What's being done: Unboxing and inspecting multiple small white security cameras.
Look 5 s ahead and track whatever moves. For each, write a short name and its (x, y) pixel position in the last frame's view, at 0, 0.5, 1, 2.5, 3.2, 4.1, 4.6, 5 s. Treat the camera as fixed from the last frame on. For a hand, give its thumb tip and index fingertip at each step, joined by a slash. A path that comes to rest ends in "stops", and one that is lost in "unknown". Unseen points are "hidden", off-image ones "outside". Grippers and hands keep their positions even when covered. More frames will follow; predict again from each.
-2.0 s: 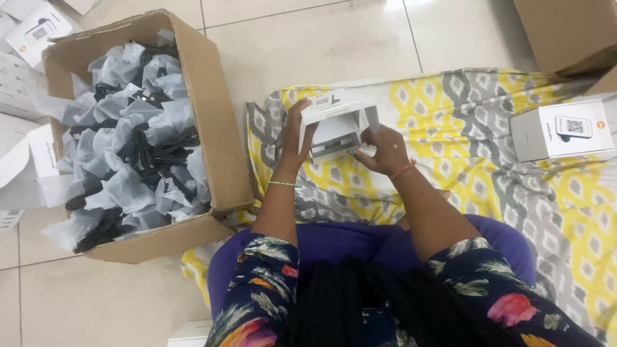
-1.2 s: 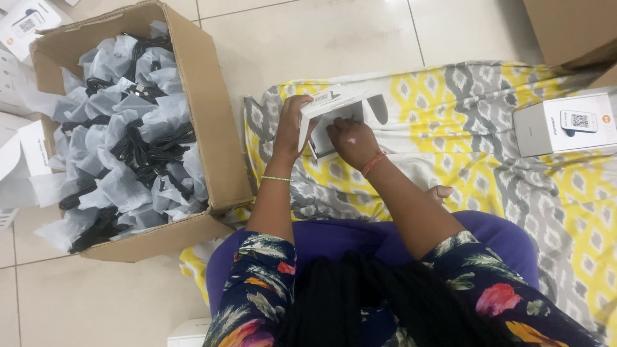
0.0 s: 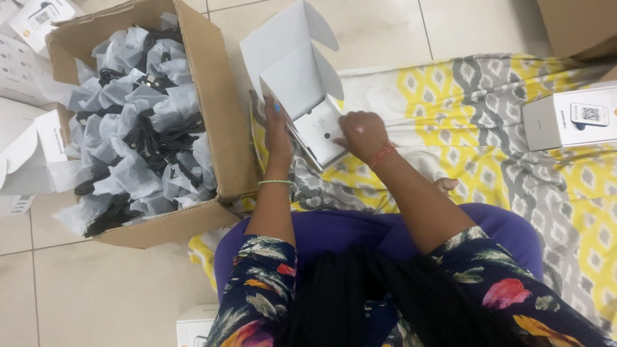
white product box with hinged lid: (310, 116) (308, 115) (316, 116) (338, 121) (339, 116) (330, 124) stops
white folded cardboard insert: (321, 132) (316, 142) (322, 143) (402, 134) stops
coiled black cable: hidden hidden hidden hidden hidden (333, 155) (332, 138) (322, 140)
left hand: (274, 108)/(271, 95) (295, 120)/(277, 100) (295, 119)/(284, 101) (312, 121)/(298, 98) (321, 127)/(306, 105) (312, 128)/(302, 102) stops
right hand: (335, 143)/(348, 130) (334, 155)/(301, 116) (326, 137)/(311, 125) (324, 76)/(324, 85) (199, 148)/(189, 135) (345, 148)/(344, 148) (333, 152)/(328, 150) (334, 150)/(329, 150)

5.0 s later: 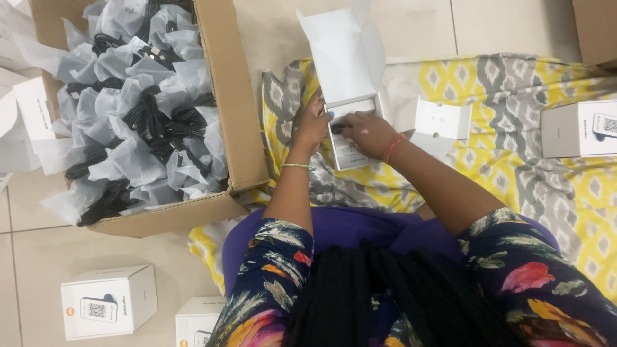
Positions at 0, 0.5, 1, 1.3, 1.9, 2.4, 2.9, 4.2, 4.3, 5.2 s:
white product box with hinged lid: (352, 114) (353, 112) (360, 99) (356, 109) (359, 119) (357, 128) (353, 112) stops
adapter in translucent wrap: (183, 171) (183, 171) (183, 171) (183, 171) (262, 137) (340, 104) (355, 124) (352, 133) (352, 131) (352, 128)
left hand: (333, 116)/(325, 86) (332, 115)/(323, 86) (332, 107)/(326, 89) (335, 120)/(326, 93) (334, 123)/(324, 96) (330, 116)/(320, 90) (331, 120)/(320, 77) stops
right hand: (354, 138)/(348, 138) (354, 127)/(348, 127) (211, 126)/(202, 126) (197, 150)/(182, 149) (181, 187)/(174, 184) (343, 119)/(326, 95) (346, 137)/(354, 120) (356, 142)/(349, 126) (354, 141)/(349, 125) (357, 134)/(352, 124)

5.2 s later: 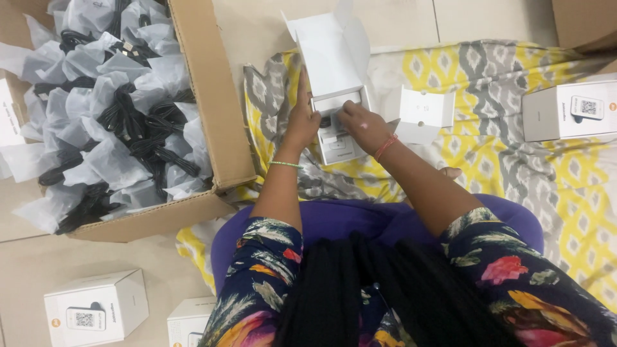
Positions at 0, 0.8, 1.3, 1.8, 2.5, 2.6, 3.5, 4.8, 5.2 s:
white folded cardboard insert: (424, 114) (419, 88) (337, 118) (333, 121) (345, 118) stops
left hand: (316, 115)/(301, 70) (313, 116)/(296, 70) (311, 109)/(299, 74) (310, 104)/(301, 73) (321, 116)/(294, 76) (320, 116)/(295, 79) (321, 118)/(303, 77) (345, 151)/(330, 83) (333, 140)/(322, 98)
right hand: (346, 127)/(341, 118) (417, 117)/(414, 55) (345, 138)/(316, 96) (341, 144)/(309, 100) (356, 132)/(342, 85) (362, 143)/(344, 90) (370, 114)/(367, 103) (368, 109)/(367, 96) (364, 103)/(367, 94)

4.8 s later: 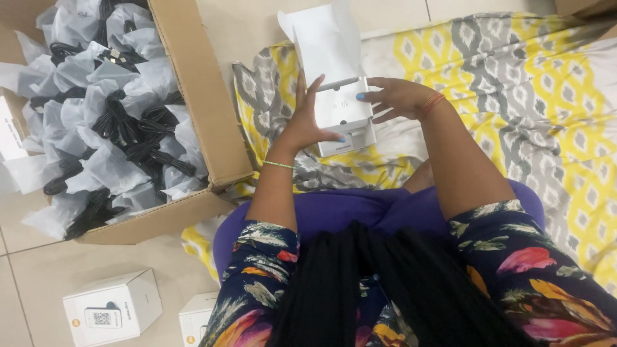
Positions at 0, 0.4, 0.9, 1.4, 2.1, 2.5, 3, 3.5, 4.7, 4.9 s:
white folded cardboard insert: (342, 106) (339, 108) (341, 103) (343, 109) (335, 114) (336, 115) (337, 118) (341, 114) stops
left hand: (342, 143)/(322, 76) (329, 133)/(315, 92) (330, 129)/(321, 86) (331, 134)/(324, 90) (331, 142)/(319, 85) (328, 140)/(315, 90) (330, 143)/(306, 73) (322, 112)/(287, 78) (348, 140)/(342, 94) (347, 137)/(344, 94)
right hand: (362, 99)/(361, 86) (358, 93)/(361, 84) (354, 82)/(358, 81) (353, 96)/(358, 88) (345, 132)/(317, 95) (345, 133)/(317, 97) (344, 132)/(317, 100) (352, 82)/(371, 34) (363, 105)/(360, 101) (358, 104)/(361, 103)

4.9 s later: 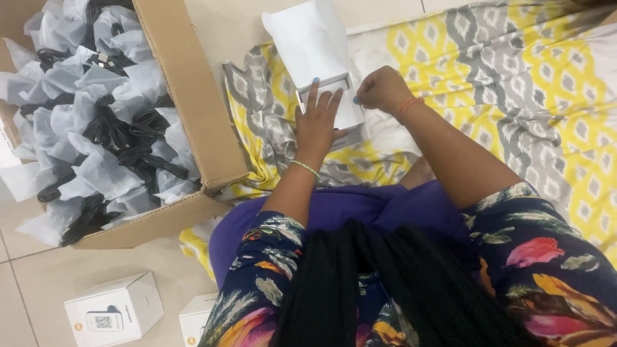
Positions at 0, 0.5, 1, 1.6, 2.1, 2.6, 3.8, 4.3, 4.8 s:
white product box with hinged lid: (327, 94) (326, 93) (328, 100) (329, 104) (336, 110) (335, 112) (333, 112) (329, 114) (322, 119)
white folded cardboard insert: (340, 110) (339, 111) (331, 118) (331, 118) hidden hidden hidden hidden hidden
left hand: (345, 134)/(340, 91) (343, 134)/(335, 89) (311, 112)/(285, 77) (305, 116)/(295, 84) (294, 98)/(299, 82) (316, 138)/(299, 91) (309, 137)/(298, 88) (305, 138)/(301, 99) (290, 163)/(309, 103)
right hand: (355, 99)/(358, 99) (349, 105)/(349, 90) (353, 35)/(349, 30) (364, 60)/(349, 46) (355, 117)/(341, 69) (355, 107)/(342, 71) (353, 112)/(345, 71) (360, 120)/(342, 77) (377, 118)/(334, 90)

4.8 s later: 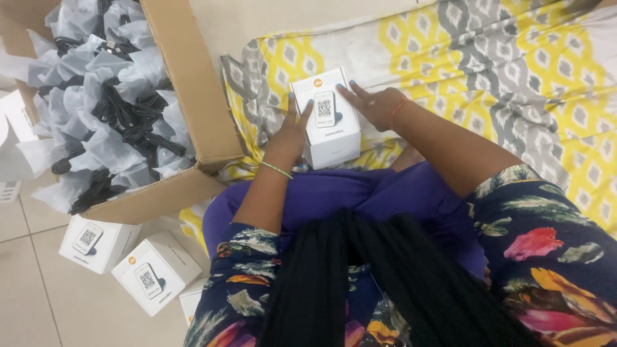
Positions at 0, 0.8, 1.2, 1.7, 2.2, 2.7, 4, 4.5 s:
white product box with hinged lid: (326, 118) (322, 82) (324, 73) (329, 76) (327, 76) stops
left hand: (294, 163)/(313, 102) (302, 93)/(287, 76) (290, 75)/(285, 71) (294, 58)/(291, 100) (292, 62)/(292, 93) (313, 89)/(288, 63) (316, 108)/(286, 54) (305, 97)/(292, 54)
right hand: (383, 116)/(338, 88) (347, 57)/(342, 64) (358, 35)/(353, 64) (366, 19)/(363, 65) (366, 22)/(365, 61) (354, 32)/(361, 62) (354, 65)/(366, 72) (355, 67)/(369, 75)

